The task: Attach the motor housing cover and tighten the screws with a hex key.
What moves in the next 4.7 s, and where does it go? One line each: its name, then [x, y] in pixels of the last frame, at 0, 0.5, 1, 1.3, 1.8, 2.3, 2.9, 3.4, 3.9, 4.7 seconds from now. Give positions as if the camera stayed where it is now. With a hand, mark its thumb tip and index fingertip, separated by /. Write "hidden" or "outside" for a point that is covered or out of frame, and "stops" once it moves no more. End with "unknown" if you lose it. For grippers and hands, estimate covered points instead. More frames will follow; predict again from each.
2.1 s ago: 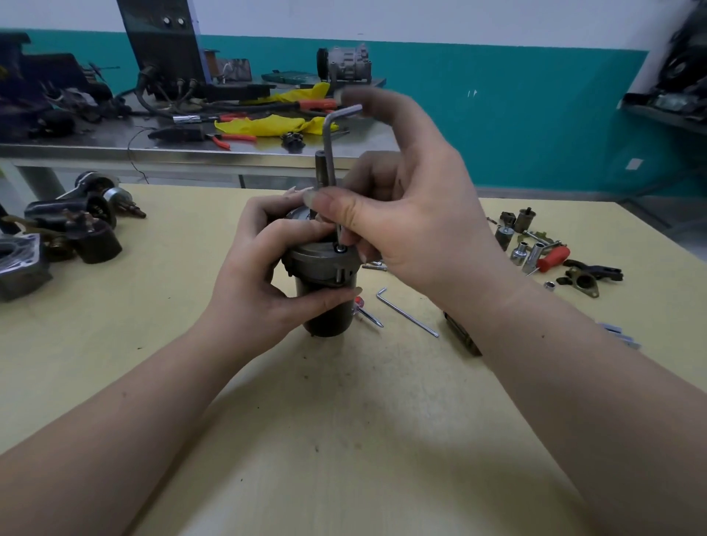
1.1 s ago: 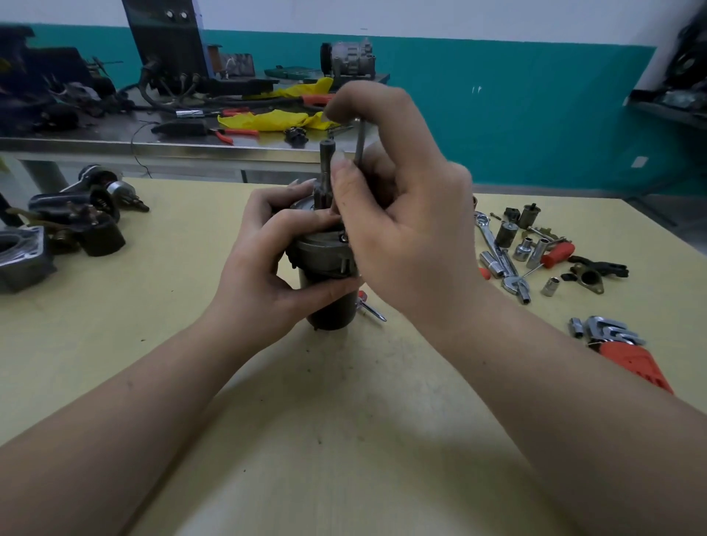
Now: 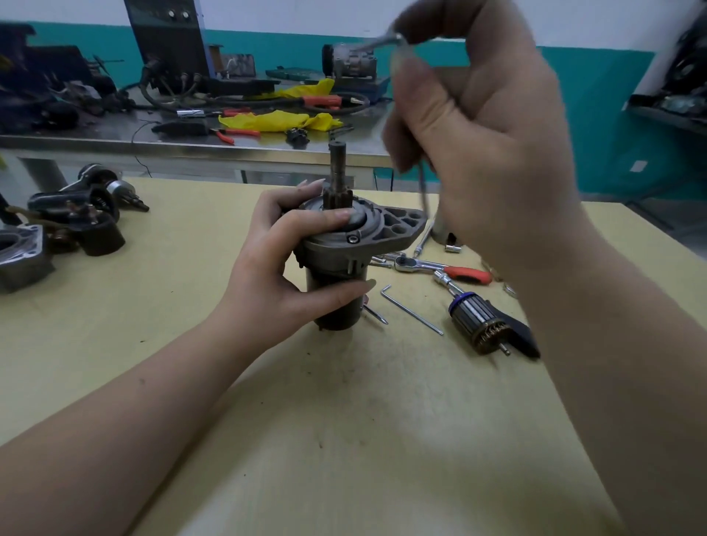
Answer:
large silver hex key: [413, 122] [407, 207] [398, 211] [397, 213] [393, 214] [443, 112] [381, 171] [379, 171] stops
left hand: [364, 284]/[348, 216] [360, 272]/[329, 191] [346, 310]/[300, 162] [350, 304]/[323, 192] [354, 277]/[323, 192] [356, 278]/[324, 193] [358, 276]/[325, 191] [356, 287]/[329, 207] [358, 275]/[320, 200] [359, 280]/[321, 199]
right hand: [399, 82]/[392, 68] [368, 203]/[360, 202] [344, 207]/[353, 206] [334, 259]/[346, 219] [335, 241]/[345, 220] [427, 126]/[406, 120] [374, 172]/[362, 153] [351, 186]/[372, 185] [355, 202]/[353, 189] [362, 194]/[356, 182]

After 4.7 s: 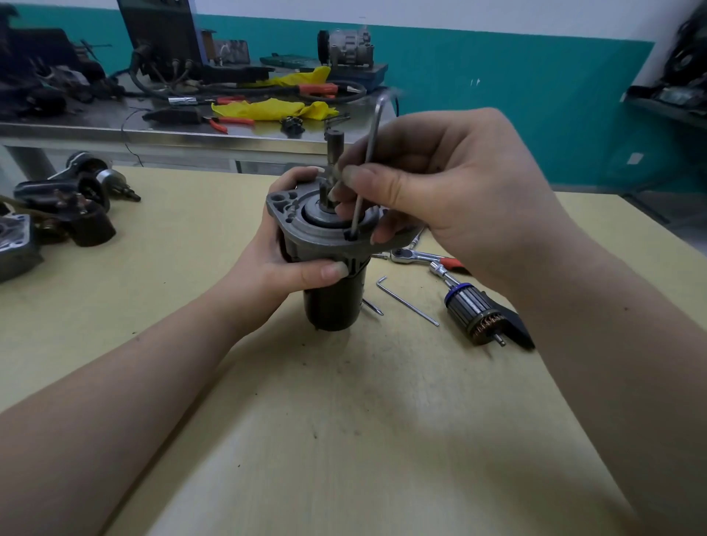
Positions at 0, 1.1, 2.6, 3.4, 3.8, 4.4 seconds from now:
starter motor with grey housing cover: [333, 252] [334, 253] [333, 254] [334, 256] [331, 251] [309, 255]
large silver hex key: [368, 157] [370, 159] [363, 164] [353, 163] [386, 180] [384, 218]
left hand: [354, 270]/[316, 188] [353, 273]/[324, 200] [343, 276]/[314, 199] [347, 277]/[311, 187] [341, 267]/[305, 185] [314, 270]/[286, 188]
right hand: [356, 181]/[350, 169] [339, 190]/[365, 187] [332, 193]/[370, 190] [340, 179]/[345, 120] [396, 183]/[358, 171] [337, 227]/[326, 224]

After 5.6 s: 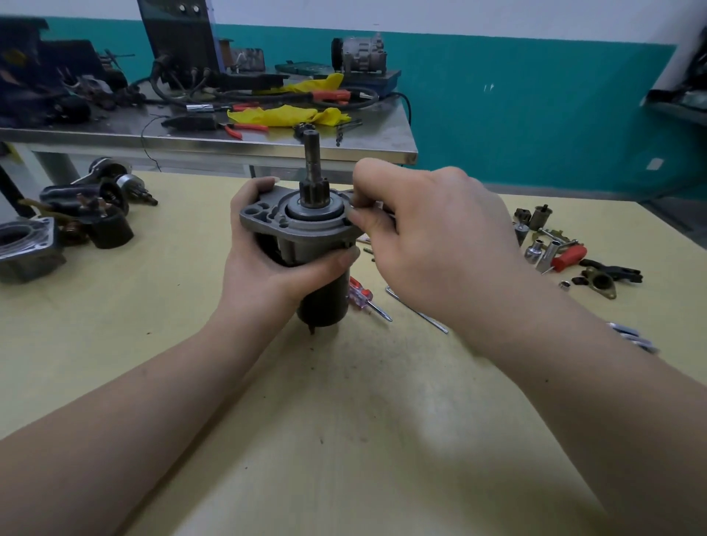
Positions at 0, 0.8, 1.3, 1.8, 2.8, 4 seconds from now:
starter motor with grey housing cover: [316, 245] [318, 244] [326, 247] [326, 258] [332, 278] [336, 277]
large silver hex key: hidden hidden hidden [399, 144] [393, 170] [400, 195]
left hand: [351, 262]/[281, 185] [349, 254]/[279, 188] [365, 254]/[278, 189] [338, 273]/[307, 195] [353, 291]/[308, 198] [350, 294]/[316, 194]
right hand: [355, 205]/[366, 209] [361, 201]/[362, 209] [370, 176]/[373, 182] [410, 118]/[404, 131] [384, 157]/[372, 100] [406, 117]/[377, 135]

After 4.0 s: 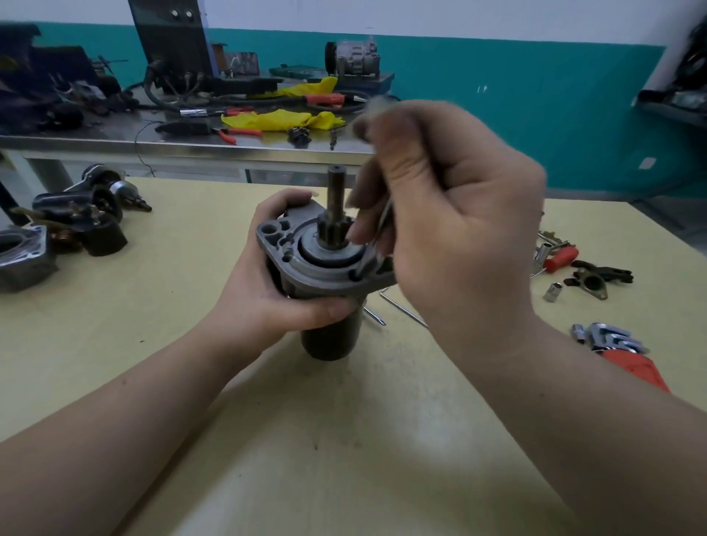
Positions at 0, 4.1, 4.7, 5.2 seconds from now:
starter motor with grey housing cover: [328, 283] [268, 287] [252, 289] [256, 279]
large silver hex key: [388, 204] [298, 255] [318, 300] [306, 277]
left hand: [342, 301]/[307, 201] [255, 266]/[277, 246] [231, 288]/[281, 244] [235, 288]/[265, 233]
right hand: [391, 129]/[364, 146] [267, 230]/[256, 210] [275, 267]/[271, 241] [293, 243]/[266, 220]

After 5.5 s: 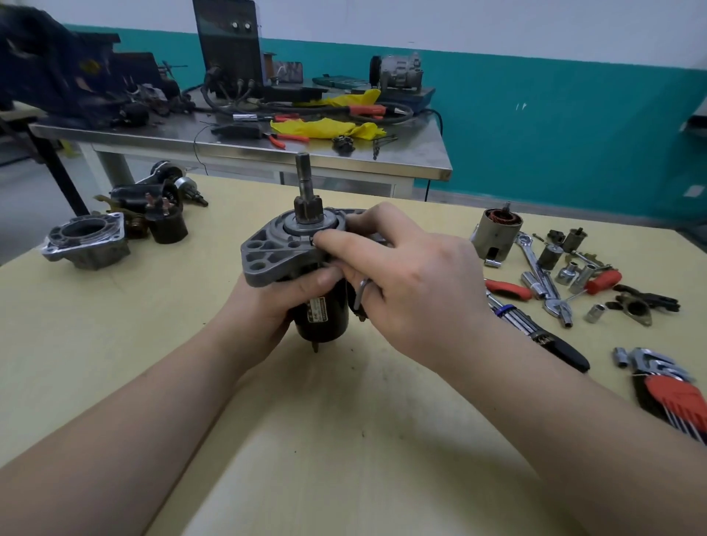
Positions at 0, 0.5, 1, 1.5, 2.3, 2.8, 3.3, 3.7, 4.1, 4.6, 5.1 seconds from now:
large silver hex key: [363, 287] [393, 191] [360, 173] [353, 169] [314, 177] [313, 179] [316, 175] [316, 178] [316, 181] [319, 183] [319, 185]
left hand: [333, 271]/[344, 233] [331, 281]/[340, 235] [338, 283]/[350, 250] [326, 282]/[344, 244] [343, 280]/[351, 249] [339, 293]/[349, 262] [339, 279]/[348, 256] [335, 282]/[346, 248] [330, 280]/[345, 250] stops
right hand: [355, 260]/[326, 232] [383, 127]/[342, 154] [354, 175]/[342, 169] [348, 174]/[326, 167] [295, 180]/[303, 179] [289, 190]/[310, 188] [289, 201]/[322, 200] [296, 196]/[316, 196] [302, 194]/[308, 192] [294, 201]/[320, 200] [287, 207]/[326, 201]

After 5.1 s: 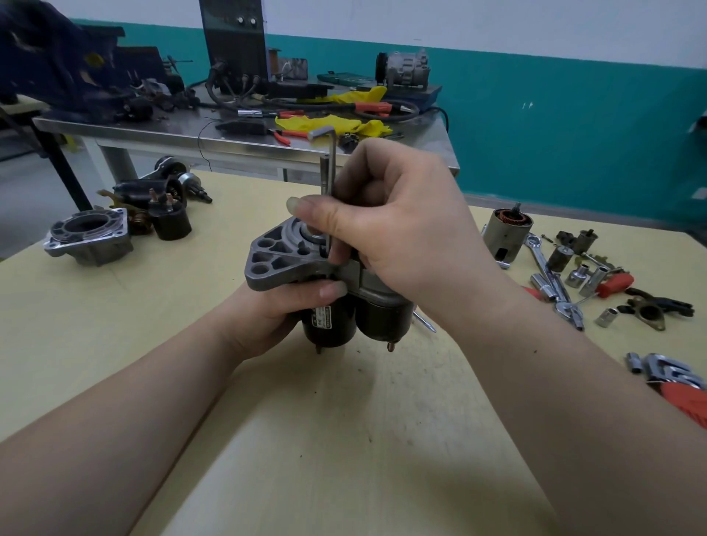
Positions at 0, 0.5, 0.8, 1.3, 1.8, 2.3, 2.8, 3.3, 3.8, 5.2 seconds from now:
starter motor with grey housing cover: [335, 277] [335, 276] [334, 277] [335, 278] [335, 277] [339, 276] [333, 281] [347, 287] [345, 272] [363, 297]
large silver hex key: [331, 182] [335, 178] [325, 184] [330, 183] [327, 176] [323, 183] [325, 220] [341, 222] [352, 198] hidden
left hand: [338, 283]/[353, 247] [343, 285]/[356, 242] [347, 284]/[357, 243] [355, 294]/[360, 258] [347, 303]/[355, 264] [346, 297]/[359, 254] [348, 298]/[357, 260] [361, 291]/[370, 257] [364, 277]/[348, 236] [388, 250]/[337, 280]
right hand: [297, 205]/[338, 199] [299, 198]/[328, 188] [298, 208]/[326, 208] [311, 195]/[319, 200] [317, 200]/[310, 102] [323, 138]/[300, 159] [297, 128]/[311, 168] [307, 121]/[357, 190] [311, 112]/[374, 182] [430, 299]/[418, 283]

